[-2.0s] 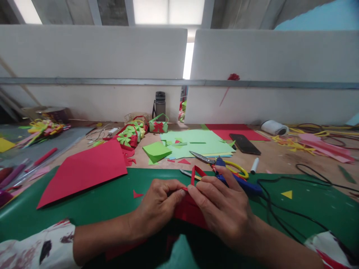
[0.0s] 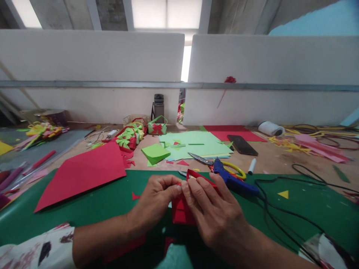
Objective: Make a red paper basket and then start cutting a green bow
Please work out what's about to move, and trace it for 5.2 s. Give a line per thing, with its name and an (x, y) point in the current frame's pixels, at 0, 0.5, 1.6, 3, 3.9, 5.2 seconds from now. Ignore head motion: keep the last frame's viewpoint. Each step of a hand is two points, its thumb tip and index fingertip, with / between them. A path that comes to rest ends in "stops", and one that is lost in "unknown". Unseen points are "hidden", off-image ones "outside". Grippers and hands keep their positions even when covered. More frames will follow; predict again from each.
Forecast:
red paper basket: (183, 207) (186, 207) (186, 205) (195, 211) (192, 195) (202, 209)
left hand: (188, 187)/(190, 193) (189, 190)/(190, 191) (189, 184)/(189, 190) (193, 190)/(195, 203) (173, 175)/(177, 181) (180, 176)/(182, 180)
right hand: (194, 200)/(182, 185) (202, 201)/(188, 190) (195, 199)/(186, 191) (200, 191)/(201, 203) (218, 184)/(210, 170) (210, 190)/(197, 195)

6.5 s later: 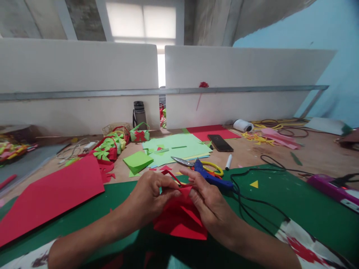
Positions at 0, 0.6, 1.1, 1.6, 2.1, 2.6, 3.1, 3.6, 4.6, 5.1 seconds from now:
red paper basket: (180, 214) (178, 216) (180, 214) (182, 213) (175, 207) (175, 208) (171, 196) (170, 209) (172, 208) (176, 210)
left hand: (179, 191)/(181, 199) (176, 189)/(175, 201) (177, 190)/(177, 200) (174, 191)/(176, 188) (170, 194)/(172, 186) (165, 190)/(167, 194) (168, 191)/(172, 198) (166, 188)/(168, 200) (166, 190)/(171, 198) (160, 190)/(166, 199)
right hand: (189, 189)/(179, 170) (189, 191)/(179, 188) (191, 189)/(184, 195) (191, 184)/(188, 193) (188, 183)/(185, 192) (187, 185)/(184, 193) (178, 190)/(171, 194) (183, 194)/(174, 197) (181, 189)/(173, 196) (190, 190)/(183, 201)

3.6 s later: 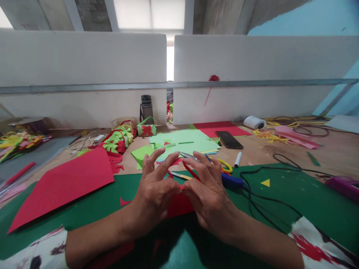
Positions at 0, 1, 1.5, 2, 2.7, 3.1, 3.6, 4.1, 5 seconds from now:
red paper basket: (181, 202) (183, 201) (186, 203) (187, 199) (170, 218) (174, 217) (174, 226) (166, 222) (168, 229)
left hand: (176, 182)/(178, 193) (176, 183)/(181, 192) (170, 183)/(177, 192) (182, 183)/(184, 175) (152, 186)/(155, 181) (163, 211)/(172, 195) (165, 223)/(168, 205) (142, 196)/(149, 194) (153, 195)/(161, 196)
right hand: (193, 188)/(184, 191) (191, 184)/(183, 190) (201, 185)/(193, 195) (195, 179)/(195, 187) (175, 194)/(176, 197) (179, 193)/(178, 196) (178, 202)/(171, 203) (187, 212)/(180, 201) (180, 198)/(176, 205)

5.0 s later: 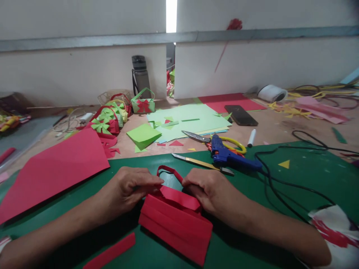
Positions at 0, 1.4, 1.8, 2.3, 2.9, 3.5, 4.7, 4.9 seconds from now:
red paper basket: (176, 223) (188, 222) (188, 219) (185, 218) (184, 219) (185, 221) stops
left hand: (156, 186)/(166, 186) (166, 200)/(184, 200) (159, 193)/(177, 196) (157, 192)/(176, 195) (154, 194)/(169, 197) (156, 195)/(164, 201) (160, 193)/(180, 196) (159, 194)/(176, 196)
right hand: (188, 186)/(184, 194) (197, 194)/(202, 200) (193, 198)/(180, 198) (194, 204)/(173, 195) (192, 207)/(164, 193) (190, 207)/(166, 195) (196, 205)/(174, 196) (208, 208)/(181, 199)

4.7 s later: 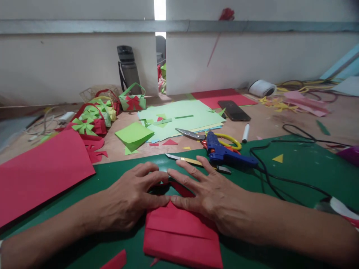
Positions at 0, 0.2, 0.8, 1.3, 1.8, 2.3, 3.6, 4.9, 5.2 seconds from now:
red paper basket: (182, 232) (182, 231) (181, 231) (181, 230) (181, 230) (174, 242) (172, 250) (181, 238) (182, 234)
left hand: (154, 201)/(175, 202) (152, 201)/(172, 201) (151, 201)/(169, 203) (149, 202)/(169, 203) (148, 203)/(171, 202) (139, 191)/(156, 179) (159, 213)/(170, 196) (174, 195)/(177, 204) (172, 194)/(174, 204)
right hand: (194, 210)/(169, 202) (206, 212)/(177, 204) (207, 211)/(185, 200) (226, 208)/(193, 201) (220, 192)/(200, 181) (174, 193)/(163, 166) (190, 202)/(190, 209) (189, 191)/(187, 202) (194, 191)/(189, 198)

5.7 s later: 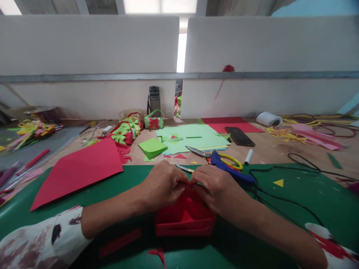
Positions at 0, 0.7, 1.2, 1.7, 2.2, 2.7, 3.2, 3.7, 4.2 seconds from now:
red paper basket: (185, 213) (178, 197) (185, 192) (187, 194) (184, 193) (180, 196) stops
left hand: (184, 185)/(187, 193) (154, 184)/(152, 173) (159, 196)/(156, 197) (164, 195)/(160, 196) (167, 188)/(161, 190) (164, 185)/(161, 187) (166, 185)/(162, 185) (168, 192)/(163, 178) (166, 196)/(167, 195)
right hand: (195, 182)/(194, 190) (194, 180)/(194, 186) (197, 174)/(197, 178) (197, 174)/(196, 177) (199, 178)/(198, 182) (194, 185)/(197, 194) (192, 188)/(181, 188) (191, 183)/(185, 187) (191, 184)/(188, 188)

